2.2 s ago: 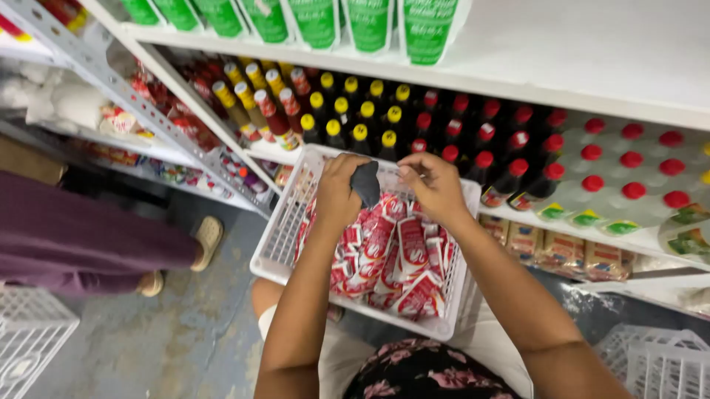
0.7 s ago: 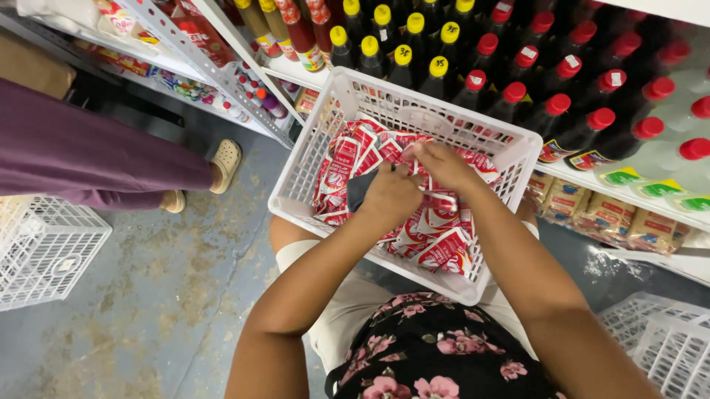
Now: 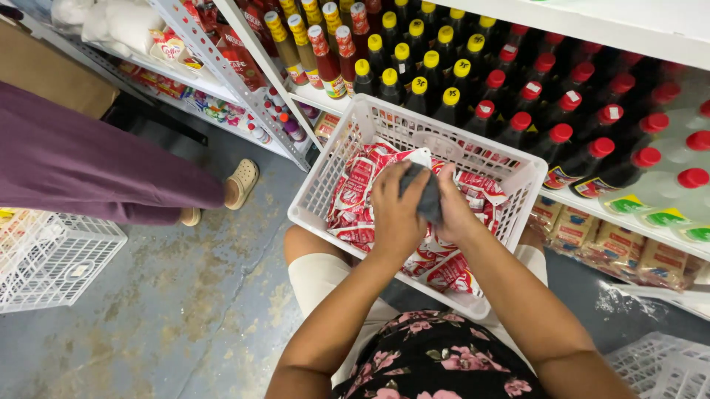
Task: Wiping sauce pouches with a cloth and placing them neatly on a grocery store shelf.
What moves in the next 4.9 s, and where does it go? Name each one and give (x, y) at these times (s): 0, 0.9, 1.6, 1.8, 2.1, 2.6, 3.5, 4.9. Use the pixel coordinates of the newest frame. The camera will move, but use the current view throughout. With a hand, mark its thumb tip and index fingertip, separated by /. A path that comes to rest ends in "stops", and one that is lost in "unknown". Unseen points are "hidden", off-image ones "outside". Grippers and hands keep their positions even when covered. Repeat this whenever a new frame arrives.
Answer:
dark gray cloth: (425, 194) (437, 242) (479, 193) (469, 216) (437, 244) (404, 200) (417, 172) (623, 28)
red soy sauce pouch: (417, 172) (439, 172) (466, 220) (476, 178) (467, 178) (425, 167) (469, 144) outside
left hand: (421, 198)/(423, 169) (423, 246)/(446, 223) (462, 206)/(488, 169) (459, 228)/(483, 198) (425, 245)/(450, 223) (404, 196)/(416, 166) (431, 165)/(445, 128) (610, 26)/outside
right hand: (449, 163)/(410, 171) (461, 152)/(440, 146) (462, 163)/(399, 163) (471, 154)/(429, 138) (513, 139)/(463, 161) (450, 145)/(437, 162) (470, 157)/(466, 148) outside

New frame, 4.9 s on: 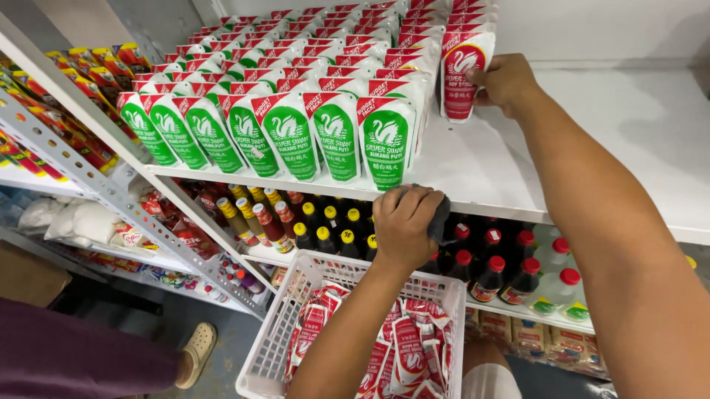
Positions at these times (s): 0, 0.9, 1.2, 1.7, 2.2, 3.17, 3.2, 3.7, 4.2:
dark gray cloth: (439, 217) (438, 218) (409, 240) (307, 326) (323, 350) (289, 367) (288, 366) (289, 337) (324, 313)
red soy sauce pouch: (463, 75) (465, 76) (455, 112) hidden hidden hidden hidden hidden hidden
red soy sauce pouch: hidden hidden hidden hidden hidden hidden hidden (361, 363) (347, 368)
left hand: (433, 216)/(439, 193) (434, 215)/(440, 194) (411, 236)/(414, 214) (300, 323)/(305, 310) (330, 349)/(309, 346) (325, 352)/(320, 345) (327, 352)/(322, 344) (338, 332)/(337, 326) (334, 326)/(329, 308)
right hand: (465, 71)/(467, 74) (470, 75)/(480, 78) (511, 105)/(517, 98) (349, 320)/(348, 317) (354, 317)/(354, 317) (348, 315)/(353, 313) (348, 315)/(352, 314) (359, 313)/(339, 320) (360, 312)/(331, 319)

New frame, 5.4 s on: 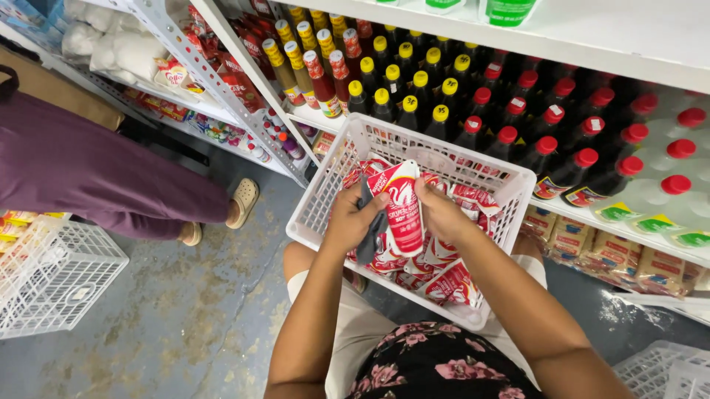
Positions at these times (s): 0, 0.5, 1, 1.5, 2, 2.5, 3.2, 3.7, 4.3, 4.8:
dark gray cloth: (371, 222) (401, 162) (411, 191) (378, 210) (396, 185) (427, 161) (596, 28) (622, 20) (623, 20) (574, 37)
red soy sauce pouch: (402, 208) (407, 210) (419, 168) (424, 169) (431, 176) (469, 148) outside outside outside outside
left hand: (386, 197)/(384, 200) (414, 175)/(409, 150) (421, 215)/(431, 188) (377, 217)/(387, 200) (395, 170)/(407, 158) (431, 140)/(448, 127) (574, 52)/(607, 21) (606, 39)/(609, 27) (609, 39)/(612, 30) (557, 61)/(586, 33)
right hand: (420, 178)/(394, 183) (423, 176)/(394, 175) (436, 158)/(419, 157) (440, 151)/(426, 150) (451, 165)/(440, 183) (460, 159)/(461, 149) outside outside outside outside

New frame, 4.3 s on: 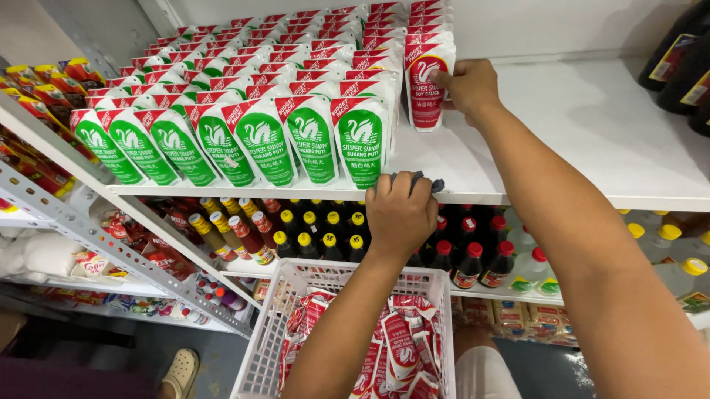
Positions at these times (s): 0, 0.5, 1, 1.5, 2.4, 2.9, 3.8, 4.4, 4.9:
dark gray cloth: (427, 183) (401, 201) (325, 314) (331, 334) (344, 377) (359, 323) (344, 360) (396, 319) (362, 368)
red soy sauce pouch: (427, 84) (415, 100) stops
red soy sauce pouch: hidden hidden hidden hidden (353, 313) (360, 312) (391, 317) (408, 329) (395, 324)
left hand: (426, 194)/(424, 190) (399, 216)/(406, 199) (322, 307)/(323, 301) (326, 331)/(327, 313) (338, 363)/(334, 354) (366, 338)/(364, 319) (341, 362)/(340, 345) (401, 331)/(402, 311) (362, 370)/(368, 354)
right hand: (431, 73)/(436, 78) (441, 100)/(452, 97) (347, 308)/(347, 308) (348, 321)/(350, 319) (370, 290)/(345, 301) (379, 317)/(360, 322) (406, 280)/(380, 275) (400, 290)/(354, 282) (384, 282)/(363, 300)

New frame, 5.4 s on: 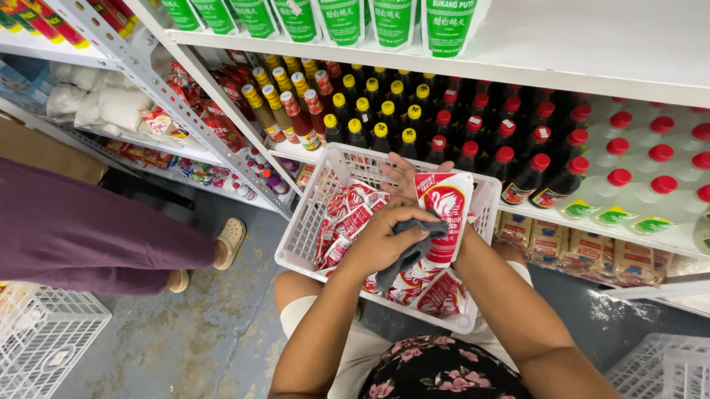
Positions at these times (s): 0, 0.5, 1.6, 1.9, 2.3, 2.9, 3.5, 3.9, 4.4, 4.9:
dark gray cloth: (413, 244) (402, 232) (455, 134) (517, 48) (520, 55) (461, 112) (370, 237) (342, 240) (367, 214) (362, 236)
red soy sauce pouch: (443, 216) (440, 203) outside outside outside (540, 4) stops
red soy sauce pouch: hidden hidden hidden hidden hidden hidden hidden hidden (382, 189) (414, 206)
left hand: (422, 235)/(433, 219) (411, 223)/(426, 210) (455, 129)/(472, 104) (508, 59)/(528, 33) (508, 72)/(532, 44) (447, 119)/(462, 94) (375, 223)/(377, 222) (373, 234)/(370, 233) (363, 213)/(371, 201) (356, 238)/(360, 222)
right hand: (453, 159)/(389, 156) (460, 157)/(427, 178) outside outside outside outside (388, 213)/(395, 205) (389, 221)/(395, 213) (405, 207)/(388, 225) (440, 196)/(411, 189)

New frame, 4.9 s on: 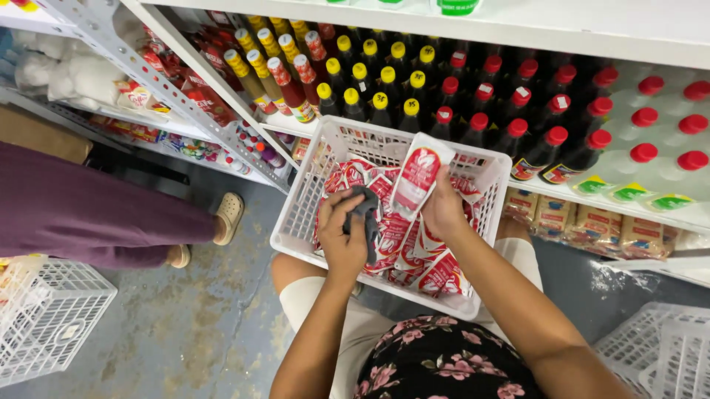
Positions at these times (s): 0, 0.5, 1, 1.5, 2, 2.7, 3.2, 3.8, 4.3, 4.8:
dark gray cloth: (363, 213) (394, 165) (406, 218) (436, 208) (455, 191) (416, 213) (416, 185) (436, 143) (447, 133) (453, 139)
red soy sauce pouch: (418, 176) (409, 187) (418, 182) (452, 194) (452, 206) (447, 214) (449, 175) outside outside outside
left hand: (356, 216)/(360, 198) (398, 181)/(399, 159) (407, 235)/(414, 215) (432, 222)/(438, 203) (451, 212)/(461, 190) (426, 198)/(434, 190) (423, 164)/(430, 152) (440, 116)/(450, 100) (452, 113)/(464, 100) (458, 118)/(470, 105)
right hand: (448, 165)/(415, 158) (444, 191)/(396, 179) (442, 167)/(423, 151) (422, 174)/(398, 158) (449, 167)/(397, 151) (410, 182)/(386, 176) (441, 202)/(442, 164) (556, 7)/outside outside outside

